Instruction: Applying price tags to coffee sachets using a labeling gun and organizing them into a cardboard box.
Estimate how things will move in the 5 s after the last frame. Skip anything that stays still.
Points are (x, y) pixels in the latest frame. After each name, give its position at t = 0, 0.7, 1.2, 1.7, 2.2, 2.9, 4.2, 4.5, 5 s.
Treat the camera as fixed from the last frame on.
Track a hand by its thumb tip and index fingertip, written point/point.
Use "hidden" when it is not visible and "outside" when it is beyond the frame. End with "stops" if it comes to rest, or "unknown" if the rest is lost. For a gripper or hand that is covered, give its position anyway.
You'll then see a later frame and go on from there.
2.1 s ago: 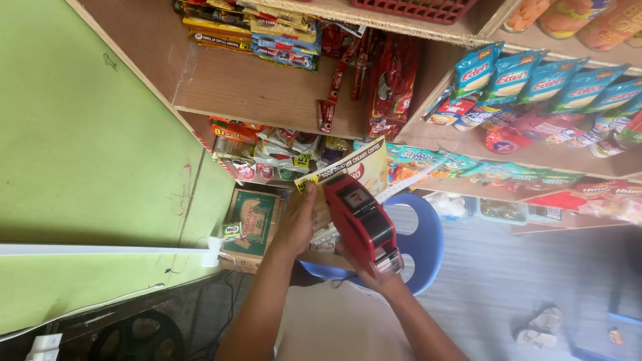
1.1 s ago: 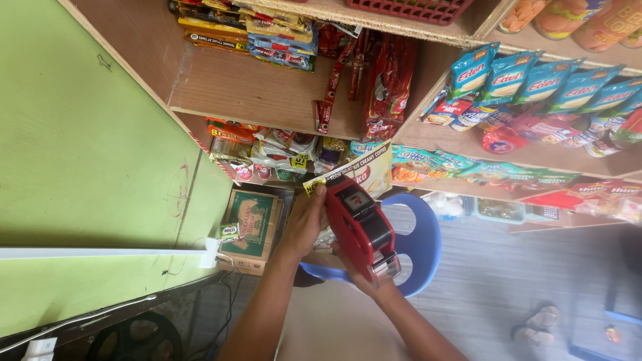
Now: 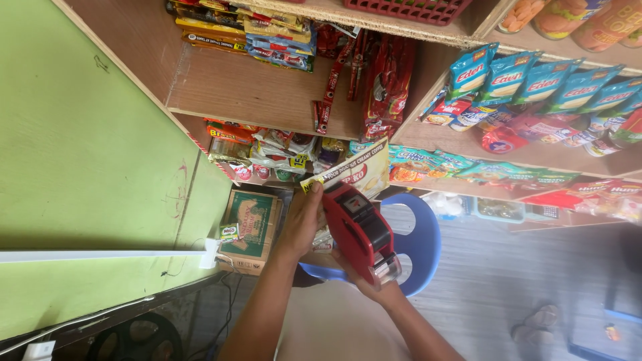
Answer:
red price labeling gun: (359, 229) (348, 175) (222, 96) (235, 96) (242, 99) stops
folded stack of Kopiko sachets: (356, 173) (288, 205) (256, 216) (248, 212) (254, 206) (291, 207) (322, 230) (316, 217) (316, 226)
left hand: (316, 185)/(339, 193) (266, 206)/(271, 200) (231, 218)/(236, 213) (222, 212)/(233, 207) (228, 205)/(241, 202) (266, 201)/(275, 199) (307, 225)/(301, 224) (296, 209)/(285, 207) (295, 222)/(291, 221)
right hand: (335, 254)/(339, 243) (343, 214)/(352, 184) (251, 122)/(250, 89) (256, 125)/(261, 89) (289, 171)/(290, 171) (324, 226)/(325, 222) (344, 237)/(344, 237) (340, 226)/(340, 222) (341, 233)/(339, 221)

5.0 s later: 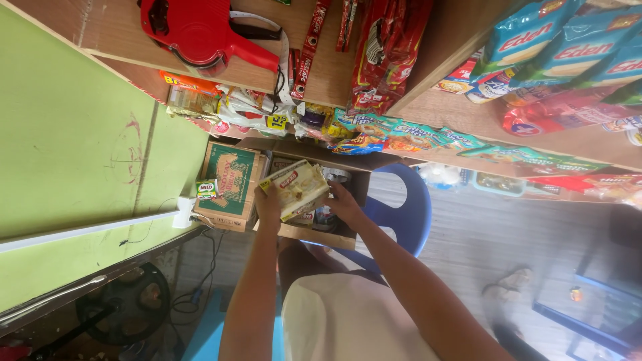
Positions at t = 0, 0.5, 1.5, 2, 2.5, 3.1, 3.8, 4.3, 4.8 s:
folded stack of Kopiko sachets: (296, 190) (299, 190) (315, 191) (322, 202) (346, 214) (362, 207) (370, 224) (336, 201) (338, 200)
small cream Kopiko sachet pack: hidden hidden hidden (314, 162) (314, 162) (321, 188) (323, 188) (305, 180) (300, 181)
left hand: (272, 184)/(268, 182) (310, 218)/(292, 195) (312, 198)/(296, 186) (323, 211)/(315, 206) (340, 222)/(343, 205) (330, 206)/(313, 196) (324, 207)/(324, 197) (298, 207)/(300, 192) (295, 205)/(295, 190)
right hand: (323, 198)/(323, 183) (326, 209)/(327, 199) (320, 221)/(317, 210) (330, 224)/(318, 204) (351, 218)/(346, 209) (368, 208)/(376, 200) (377, 224)/(387, 215) (339, 198)/(361, 186) (344, 202)/(359, 196)

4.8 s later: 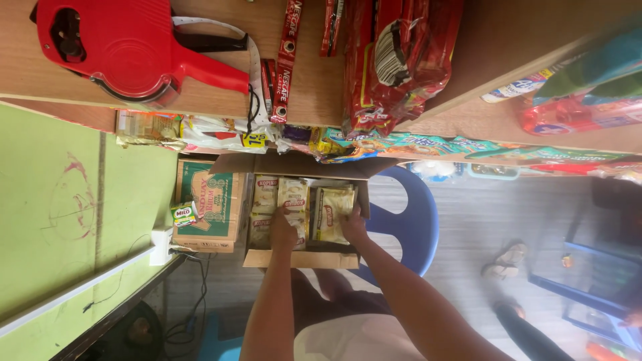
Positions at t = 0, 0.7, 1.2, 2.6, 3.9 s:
left hand: (290, 229)/(288, 213) (309, 233)/(297, 201) (306, 225)/(290, 196) (346, 224)/(343, 191) (331, 210)/(309, 187)
right hand: (340, 217)/(355, 207) (337, 233)/(349, 204) (340, 242)/(343, 216) (344, 236)/(345, 233) (355, 201)/(358, 192)

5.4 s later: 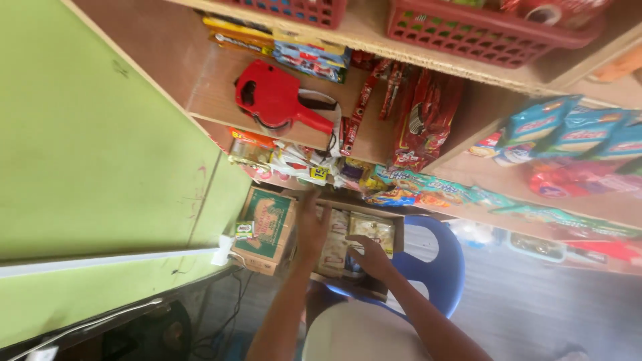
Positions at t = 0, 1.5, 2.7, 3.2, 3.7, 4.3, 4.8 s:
red price labeling gun: (273, 96) (250, 98) stops
long strip bundle of Kopiko sachets: hidden hidden (189, 46) (207, 73) (220, 84) (217, 193) (246, 230)
right hand: (348, 250)/(348, 237) (276, 133)/(282, 93) (267, 75)/(261, 67) (229, 91)/(242, 58) (237, 120)/(249, 81) (288, 234)/(267, 198) (300, 242)/(299, 221)

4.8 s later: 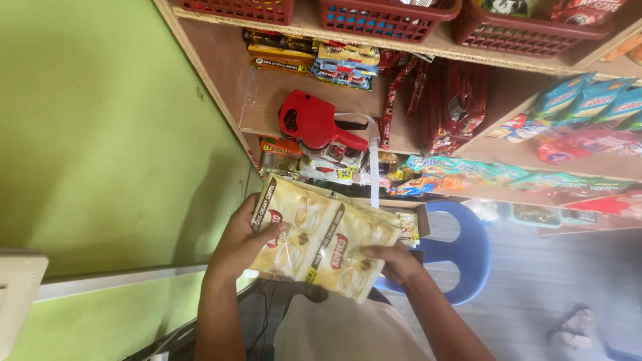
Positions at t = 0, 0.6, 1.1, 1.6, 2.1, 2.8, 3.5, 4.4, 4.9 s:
long strip bundle of Kopiko sachets: (323, 239) (333, 223) (318, 221) (329, 221) (337, 236) (353, 195) (360, 202) (338, 234) (322, 234)
left hand: (284, 225)/(279, 200) (317, 235)/(315, 215) (313, 242)/(307, 218) (301, 241)/(324, 226) (294, 230)/(313, 222) (324, 196)/(342, 185) (331, 203)/(351, 197) (307, 231)/(322, 218) (291, 236)/(310, 223)
right hand: (368, 248)/(358, 231) (363, 246)/(359, 223) (381, 246)/(376, 214) (358, 228)/(368, 198) (369, 242)/(367, 223) (388, 251)/(386, 243) (410, 244)/(397, 241) (381, 245)/(375, 225) (329, 157)/(330, 122)

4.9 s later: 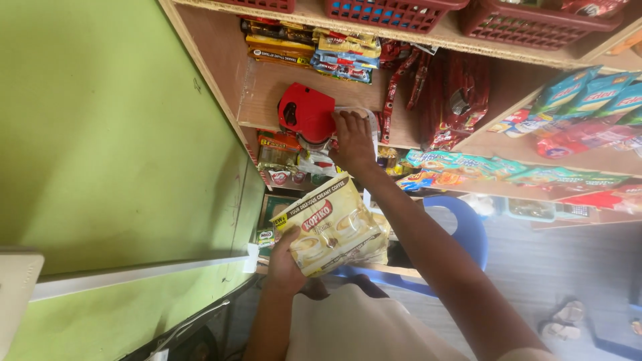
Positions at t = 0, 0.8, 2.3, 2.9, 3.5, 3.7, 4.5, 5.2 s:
red price labeling gun: (309, 112) (434, 127) (373, 219) (370, 217) (373, 230) (374, 232) (453, 228) (520, 198)
long strip bundle of Kopiko sachets: (328, 226) (333, 219) (390, 182) (387, 181) (384, 183) (382, 181) (378, 195) (411, 225)
left hand: (297, 227)/(315, 214) (302, 222)/(322, 208) (345, 172)/(362, 173) (344, 171)/(361, 172) (350, 184)/(362, 185) (343, 183)/(357, 180) (361, 195)/(363, 176) (391, 226)/(393, 222)
right hand: (333, 148)/(335, 111) (409, 169)/(428, 142) (354, 245)/(361, 233) (353, 244)/(360, 231) (357, 261)/(360, 252) (358, 262)/(364, 249) (399, 238)/(409, 228) (458, 211)/(464, 201)

